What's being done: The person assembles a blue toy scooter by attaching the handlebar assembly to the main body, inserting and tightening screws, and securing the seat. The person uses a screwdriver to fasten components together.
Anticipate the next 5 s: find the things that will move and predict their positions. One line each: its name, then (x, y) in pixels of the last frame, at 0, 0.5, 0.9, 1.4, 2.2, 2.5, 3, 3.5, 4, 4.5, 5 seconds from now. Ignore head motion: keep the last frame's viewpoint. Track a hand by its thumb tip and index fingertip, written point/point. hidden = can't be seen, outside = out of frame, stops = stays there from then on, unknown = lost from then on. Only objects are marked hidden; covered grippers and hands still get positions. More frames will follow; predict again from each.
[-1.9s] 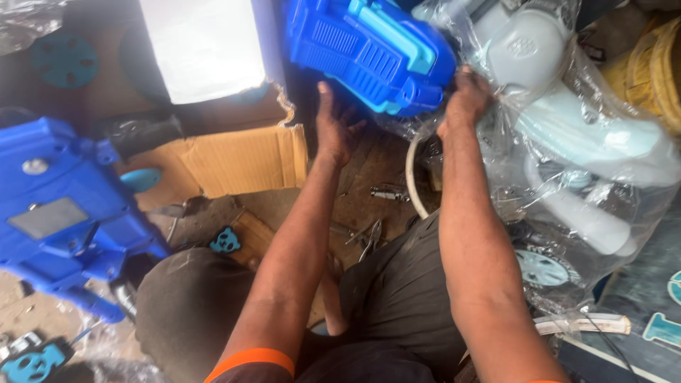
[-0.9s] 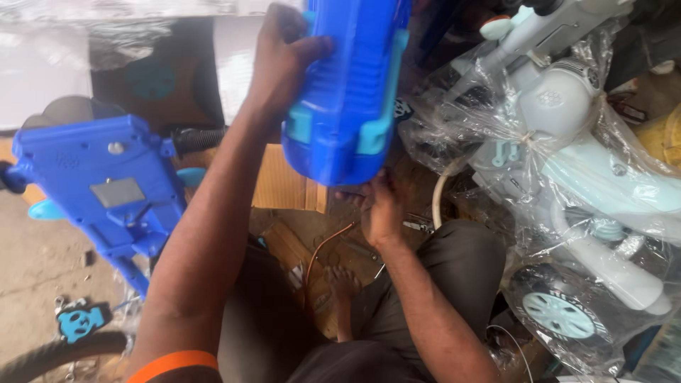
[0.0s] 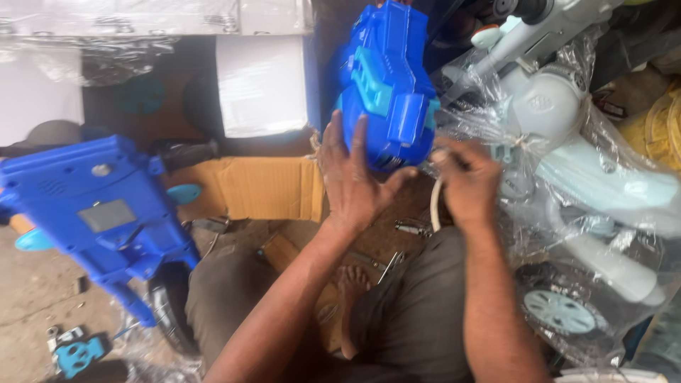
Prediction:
blue toy scooter main body: (385, 90) (375, 94) (373, 112) (372, 119) (373, 117) (372, 116) (371, 112) (362, 106) (365, 105) (365, 105) (366, 113)
small white plastic bushing: hidden (392, 123) (376, 156) (374, 171) (375, 174) (374, 168) hidden hidden hidden hidden (370, 168)
left hand: (414, 172)/(357, 118) (381, 151)/(354, 117) (374, 185)/(349, 157) (379, 193)/(351, 174) (382, 187)/(354, 159) (379, 189)/(360, 157) (375, 184)/(363, 154) (373, 190)/(364, 142) (369, 190)/(361, 141) (372, 186)/(363, 139) (373, 186)/(357, 158)
right hand: (436, 156)/(437, 143) (395, 126)/(392, 120) (382, 158)/(380, 148) (379, 170)/(378, 163) (383, 179)/(379, 168) (383, 187)/(378, 164) (369, 186)/(374, 159) (367, 176)/(368, 151) (365, 173)/(366, 157) (362, 188)/(367, 157) (379, 171)/(373, 159)

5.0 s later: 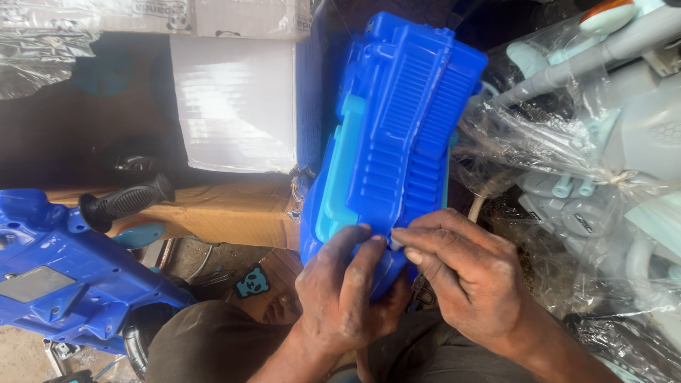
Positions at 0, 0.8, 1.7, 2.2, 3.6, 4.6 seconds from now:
blue toy scooter main body: (394, 138) (399, 153) (380, 236) (384, 226) (392, 165) (386, 155)
pointed metal hand tool: hidden hidden hidden (501, 269) (395, 270) (375, 284)
left hand: (397, 264)/(377, 234) (388, 280)/(379, 247) (397, 280)/(373, 265) (393, 277)/(355, 257) (392, 290)/(360, 262) (384, 299)/(348, 270)
right hand: (409, 251)/(401, 229) (401, 266)/(397, 252) (373, 280)/(377, 273) (475, 276)/(476, 264) (424, 271)/(465, 253) (403, 270)/(438, 254)

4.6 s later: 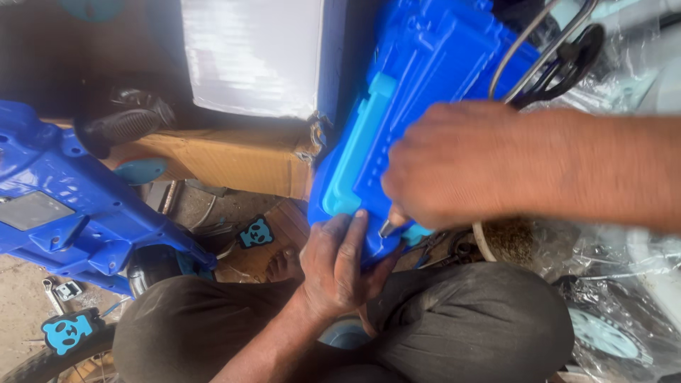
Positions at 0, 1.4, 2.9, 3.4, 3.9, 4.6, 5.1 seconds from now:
blue toy scooter main body: (410, 96) (427, 130) (427, 121) (427, 116) (429, 112) (441, 89) (584, 146)
small white plastic bushing: hidden hidden (416, 203) (400, 211) hidden hidden hidden
pointed metal hand tool: (388, 228) (464, 200) hidden hidden hidden hidden hidden
left hand: (394, 245)/(363, 212) (394, 244)/(373, 210) (395, 235)/(364, 203) (403, 229)/(372, 195) (406, 217)/(371, 183) (444, 206)/(446, 177) outside
right hand: (419, 215)/(455, 201) (483, 221)/(491, 224) (415, 206)/(410, 188) (406, 216)/(403, 200) (418, 220)/(397, 190) (469, 114)/(432, 99) (481, 142)/(427, 125)

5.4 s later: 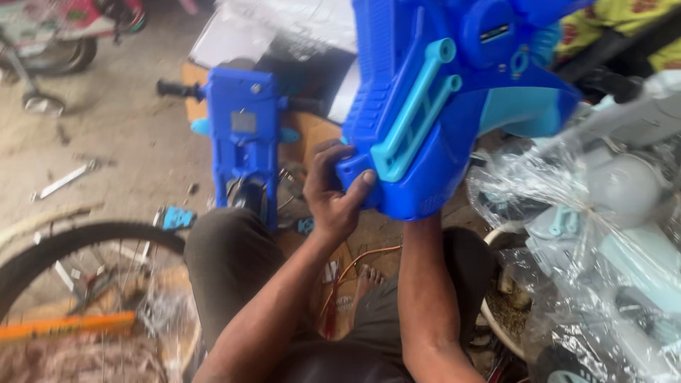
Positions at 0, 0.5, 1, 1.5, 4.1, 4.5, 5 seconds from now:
blue toy scooter main body: (452, 90) (413, 101) (425, 103) (433, 103) hidden (365, 133) (363, 69)
blue handlebar and front wheel assembly: (245, 133) (245, 133) (245, 133) (248, 138) (237, 192) (215, 163) (146, 137)
left hand: (369, 172)/(350, 148) (337, 182)/(333, 167) (297, 166)/(284, 150) (227, 120)/(227, 128) (255, 184)/(231, 179) (247, 184)/(225, 179) (197, 169)/(161, 157)
right hand: (436, 127)/(408, 120) (437, 103)/(405, 95) (437, 117)/(408, 109) (439, 124)/(414, 117) unknown

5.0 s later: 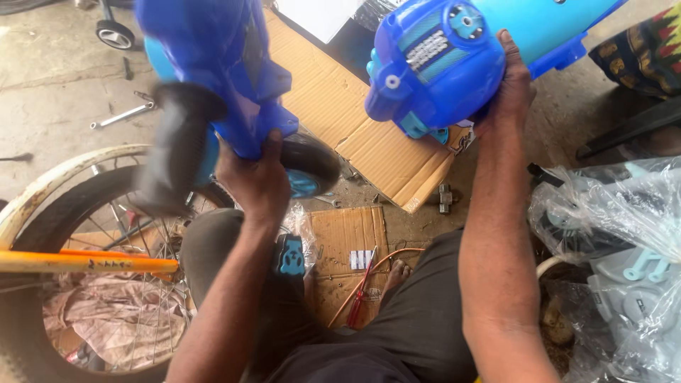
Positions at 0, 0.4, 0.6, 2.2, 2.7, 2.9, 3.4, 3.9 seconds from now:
blue toy scooter main body: (468, 53) (449, 82) (444, 67) (430, 73) (413, 86) (412, 85) stops
blue handlebar and front wheel assembly: (229, 85) (119, 149) (98, 127) (296, 84) (297, 93) (302, 101) (301, 96) (294, 96)
left hand: (273, 130)/(241, 111) (146, 181)/(115, 179) (181, 138)/(165, 133) (323, 92)/(300, 80) (326, 89)/(298, 78) (329, 90)/(316, 90) (328, 96)/(291, 71) (321, 89)/(294, 77)
right hand: (508, 34)/(486, 32) (497, 46)/(482, 49) (487, 41)/(476, 42) (472, 31)/(465, 42) (480, 40)/(466, 54) unknown

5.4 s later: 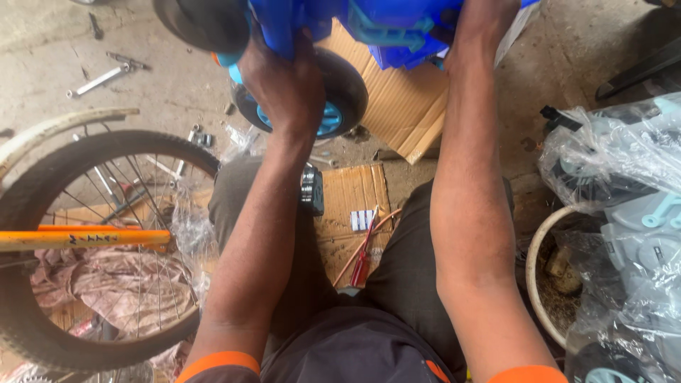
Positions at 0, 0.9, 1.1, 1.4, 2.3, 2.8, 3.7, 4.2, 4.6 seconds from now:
blue toy scooter main body: (399, 23) outside outside outside outside outside outside (412, 29) (414, 21)
blue handlebar and front wheel assembly: (275, 34) (282, 2) (280, 7) outside outside outside outside (265, 28) (264, 24)
left hand: (301, 31)/(271, 10) (310, 26)/(286, 21) (308, 27)/(292, 23) (300, 22)/(293, 15) (294, 14)/outside (298, 20)/outside (307, 16)/(285, 3) (306, 21)/(254, 7) (306, 16)/outside
right hand: outside (347, 30)/(336, 11) (345, 7)/outside (312, 13)/outside (345, 16)/(324, 5) (342, 18)/(314, 2) (343, 66)/(333, 37) (339, 183)/(340, 185) (367, 81)/(358, 83)

